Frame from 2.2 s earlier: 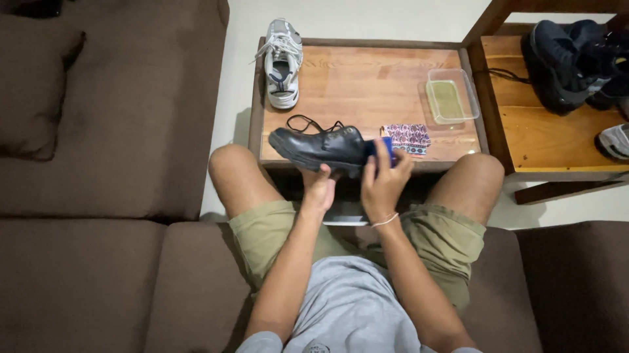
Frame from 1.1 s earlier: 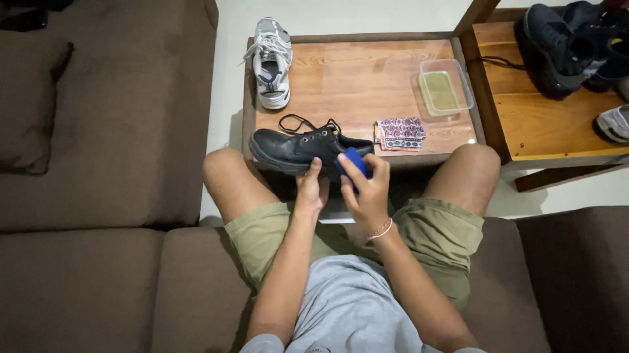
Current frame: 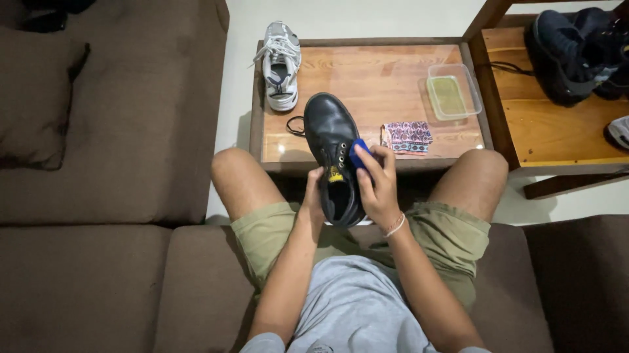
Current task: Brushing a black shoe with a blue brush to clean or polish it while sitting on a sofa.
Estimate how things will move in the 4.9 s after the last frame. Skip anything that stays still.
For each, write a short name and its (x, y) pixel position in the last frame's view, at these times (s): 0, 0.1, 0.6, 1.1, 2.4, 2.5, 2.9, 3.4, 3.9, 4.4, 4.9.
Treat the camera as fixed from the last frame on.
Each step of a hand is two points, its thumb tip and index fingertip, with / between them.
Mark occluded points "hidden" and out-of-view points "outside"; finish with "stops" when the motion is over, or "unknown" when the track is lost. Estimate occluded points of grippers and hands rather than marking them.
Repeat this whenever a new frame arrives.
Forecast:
black leather shoe: (334, 157) (334, 158) (334, 159) (343, 165) (356, 164) (355, 161) (353, 164) (353, 168) (357, 171) stops
blue shoe brush: (361, 153) (355, 161) (353, 158) (360, 150) (338, 154) (335, 149) (336, 161) (349, 149) (366, 127) (374, 117) (379, 115)
left hand: (329, 156)/(351, 161) (326, 156)/(346, 160) (328, 156)/(354, 163) (340, 175)/(346, 159) (365, 185)/(348, 149) (364, 188)/(346, 150) (364, 189)/(343, 147) (362, 189)/(339, 148) (360, 188)/(331, 143) stops
right hand: (363, 171)/(357, 147) (360, 177)/(352, 156) (354, 175)/(344, 154) (357, 165)/(349, 146) (333, 167)/(322, 162) (333, 164)/(318, 157) (337, 173)/(320, 166) (342, 162)/(327, 153) (358, 142)/(345, 127) (367, 132)/(357, 113) (373, 126)/(368, 105)

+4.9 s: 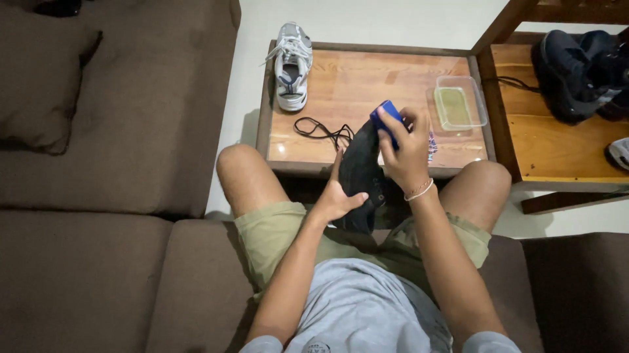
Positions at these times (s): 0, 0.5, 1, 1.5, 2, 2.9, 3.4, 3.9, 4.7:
black leather shoe: (365, 175) (364, 173) (350, 181) (352, 183) (361, 185) (328, 160) (338, 166) (329, 153) (331, 155)
blue shoe brush: (389, 121) (384, 125) (377, 138) (372, 151) (370, 132) (384, 175) (397, 171) (384, 156) (406, 154)
left hand: (363, 195)/(337, 147) (363, 194)/(336, 147) (349, 198)/(363, 183) (339, 199)/(356, 183) (362, 198)/(353, 163) (333, 166)/(330, 150) (324, 173)/(325, 149) (304, 159)/(307, 146) (297, 160)/(313, 150)
right hand: (382, 131)/(379, 110) (379, 135)/(373, 114) (371, 152)/(366, 132) (364, 164)/(355, 151) (364, 148)/(352, 136) (379, 182)/(390, 162) (388, 177)/(403, 158) (371, 162)/(376, 140) (397, 158)/(408, 139)

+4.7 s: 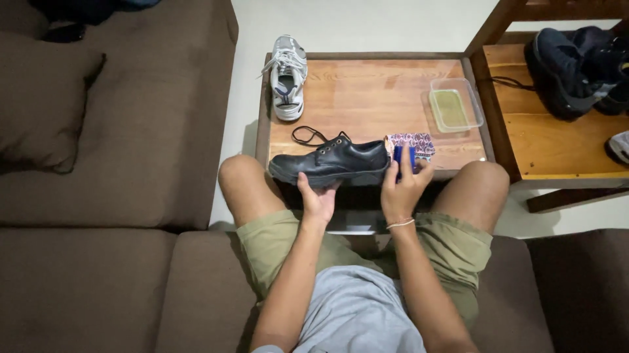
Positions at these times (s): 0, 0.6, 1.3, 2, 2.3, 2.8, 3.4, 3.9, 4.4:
black leather shoe: (330, 163) (329, 155) (333, 167) (337, 171) (337, 175) (338, 174) (348, 183) stops
blue shoe brush: (404, 160) (387, 168) (402, 171) (349, 204) (348, 161) (351, 174) (373, 145) (377, 145) (371, 142)
left hand: (296, 169)/(313, 159) (321, 167)/(322, 152) (314, 157)/(350, 149) (339, 181)/(360, 168) (338, 174)/(362, 165) (334, 173)/(363, 171) (334, 189)/(362, 191) (338, 186)/(363, 190) (335, 182)/(358, 187)
right hand: (395, 164)/(405, 145) (382, 176)/(389, 154) (406, 180)/(413, 155) (347, 221)/(340, 198) (347, 176)/(339, 152) (350, 189)/(341, 166) (367, 155)/(365, 133) (373, 153)/(374, 131) (369, 150)/(367, 127)

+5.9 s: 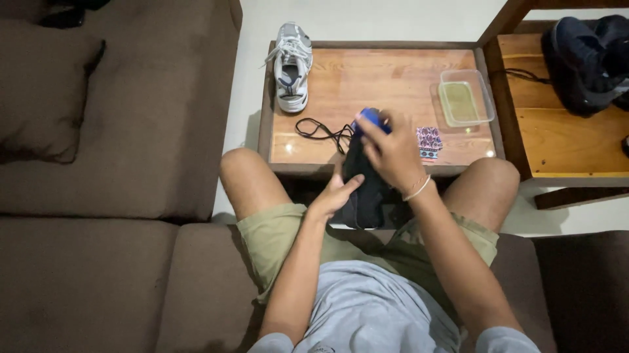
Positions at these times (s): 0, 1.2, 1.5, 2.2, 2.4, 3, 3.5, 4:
black leather shoe: (366, 173) (372, 169) (344, 148) (332, 151) (326, 147) (337, 154) (325, 149) (320, 149)
blue shoe brush: (371, 123) (380, 107) (366, 158) (347, 149) (357, 171) (358, 151) (365, 155) (373, 173)
left hand: (369, 174)/(346, 152) (367, 181)/(357, 156) (349, 167)/(334, 149) (336, 161)/(327, 143) (322, 156)/(307, 141) (342, 169)/(331, 143) (325, 160)/(320, 138) (313, 154)/(314, 140)
right hand: (366, 138)/(356, 116) (374, 120)/(370, 94) (362, 174)/(355, 151) (339, 160)/(335, 140) (347, 181)/(345, 162) (348, 159)/(349, 139) (355, 161)/(354, 142) (364, 182)/(364, 161)

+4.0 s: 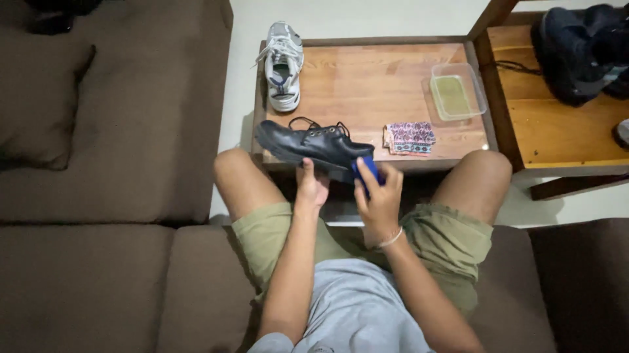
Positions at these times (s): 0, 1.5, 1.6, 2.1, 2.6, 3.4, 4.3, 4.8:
black leather shoe: (314, 149) (335, 158) (333, 153) (332, 152) (328, 149) (334, 150) (323, 150) (322, 150)
blue shoe brush: (368, 173) (336, 134) (337, 144) (348, 166) (354, 172) (345, 153) (362, 175) (371, 167)
left hand: (308, 154)/(309, 140) (344, 164)/(335, 141) (342, 166)/(334, 144) (334, 164)/(329, 144) (330, 164)/(317, 143) (332, 166)/(324, 154) (322, 154)/(312, 141) (320, 147)/(303, 140)
right hand: (358, 181)/(358, 161) (328, 145)/(323, 124) (331, 158)/(324, 136) (340, 180)/(337, 158) (347, 181)/(345, 160) (338, 163)/(334, 142) (355, 184)/(353, 164) (368, 172)/(366, 153)

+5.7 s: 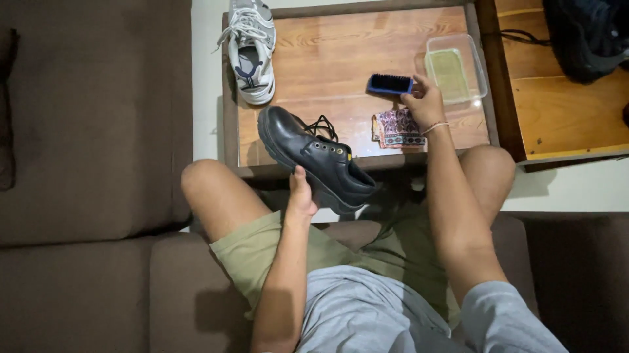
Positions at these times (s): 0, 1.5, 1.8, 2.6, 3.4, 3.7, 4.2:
black leather shoe: (316, 160) (328, 160) (329, 165) (320, 161) (340, 175) (340, 180) (335, 182)
blue shoe brush: (390, 85) hidden (390, 88) (380, 81) (349, 148) (345, 146) (346, 133)
left hand: (301, 161)/(309, 151) (328, 163)/(313, 157) (321, 181)/(325, 159) (301, 172)/(316, 159) (321, 162)/(351, 169) (321, 166)/(351, 172) (312, 171)/(354, 180)

